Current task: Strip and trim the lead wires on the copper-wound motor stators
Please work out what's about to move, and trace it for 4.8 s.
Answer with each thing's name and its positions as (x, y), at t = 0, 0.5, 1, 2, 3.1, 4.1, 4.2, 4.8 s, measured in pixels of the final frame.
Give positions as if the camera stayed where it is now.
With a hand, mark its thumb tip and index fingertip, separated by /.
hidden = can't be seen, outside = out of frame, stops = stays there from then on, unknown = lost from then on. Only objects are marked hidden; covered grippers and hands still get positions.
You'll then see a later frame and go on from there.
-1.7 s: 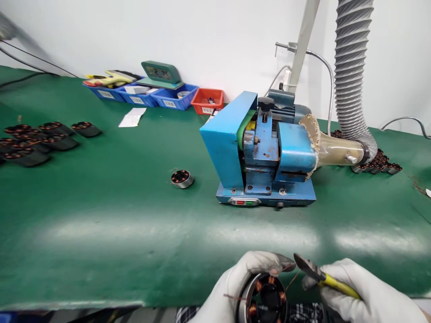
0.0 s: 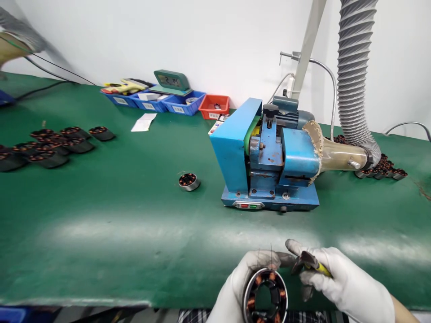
copper-wound motor stator: (265, 298) (263, 304) (275, 292) (292, 275) (343, 221) (356, 181) stops
copper-wound motor stator: (189, 182) (189, 182) (189, 182) (189, 182) (189, 182) (223, 239) (246, 256) (264, 260)
yellow-handled wire cutters: (315, 266) (314, 277) (328, 240) (332, 242) stops
left hand: (274, 254)/(282, 263) (276, 256)/(274, 277) unknown
right hand: (301, 274)/(300, 286) (301, 286)/(289, 280) (320, 247)/(317, 250) (281, 295)/(301, 258) (333, 225)/(339, 220) (269, 259)/(266, 246) (263, 259)/(261, 244) (302, 221)/(300, 219)

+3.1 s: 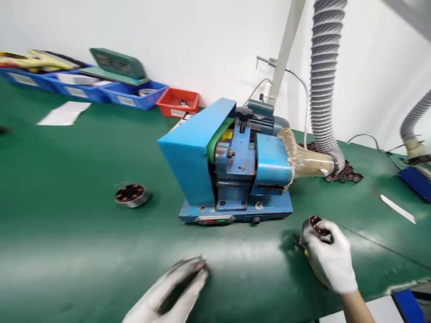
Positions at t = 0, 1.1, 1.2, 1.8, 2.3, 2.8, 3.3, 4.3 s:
copper-wound motor stator: (315, 231) (329, 187) stops
copper-wound motor stator: (132, 195) (175, 272) (207, 288) (230, 287) (230, 290) (229, 291) (231, 289) (241, 281)
left hand: (201, 273)/(199, 270) (184, 283)/(180, 263) (210, 303)/(200, 261) (236, 304)/(223, 256) (244, 303)/(237, 269) (243, 300)/(234, 267) (246, 303)/(237, 274) (241, 298)/(248, 266)
right hand: (307, 234)/(312, 228) (240, 284)/(236, 267) (232, 286)/(231, 266) (276, 234)/(274, 231) (246, 270)/(243, 278) (241, 270)/(236, 277) (255, 261)/(250, 271) (253, 289)/(245, 290)

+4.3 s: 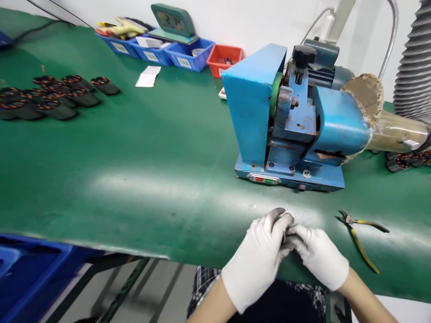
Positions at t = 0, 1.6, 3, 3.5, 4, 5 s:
copper-wound motor stator: (286, 233) (278, 264) (275, 238) (275, 240) (289, 234) (289, 235)
yellow-handled wire cutters: (356, 229) (356, 229) (356, 229) (356, 229) (344, 253) (326, 248)
left hand: (284, 245)/(291, 223) (277, 272)/(296, 259) (276, 243)/(283, 225) (278, 249)/(282, 226) (288, 235)/(291, 239) (285, 237)/(289, 241)
right hand: (293, 242)/(286, 240) (303, 242)/(302, 259) (288, 229)/(285, 242) (353, 226)/(358, 210) (331, 254)/(323, 240) (307, 245)/(304, 259)

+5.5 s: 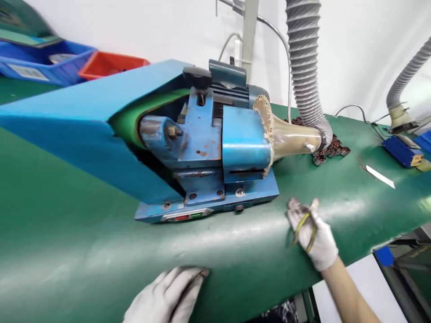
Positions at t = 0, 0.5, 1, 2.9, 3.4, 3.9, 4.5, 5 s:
copper-wound motor stator: (225, 277) (219, 279) (216, 295) outside hidden hidden outside outside
yellow-handled wire cutters: (304, 224) (313, 230) (320, 235) (304, 223) (304, 240) outside (305, 315) (302, 312)

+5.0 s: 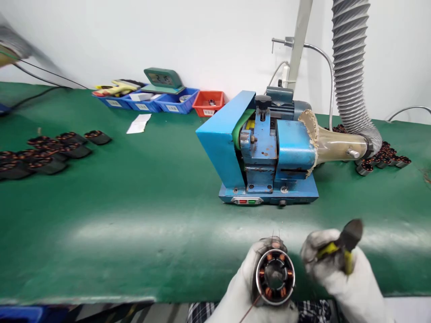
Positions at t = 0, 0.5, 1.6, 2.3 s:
copper-wound motor stator: (275, 276) (280, 295) (271, 293) (292, 268)
yellow-handled wire cutters: (342, 247) (352, 209) (338, 243) (365, 231)
left hand: (282, 263)/(277, 252) (281, 276)/(277, 269) (282, 264)/(284, 273) (293, 235)/(302, 234)
right hand: (316, 265)/(317, 252) (334, 212)/(328, 215) (318, 244)/(320, 260) (275, 289)/(296, 247)

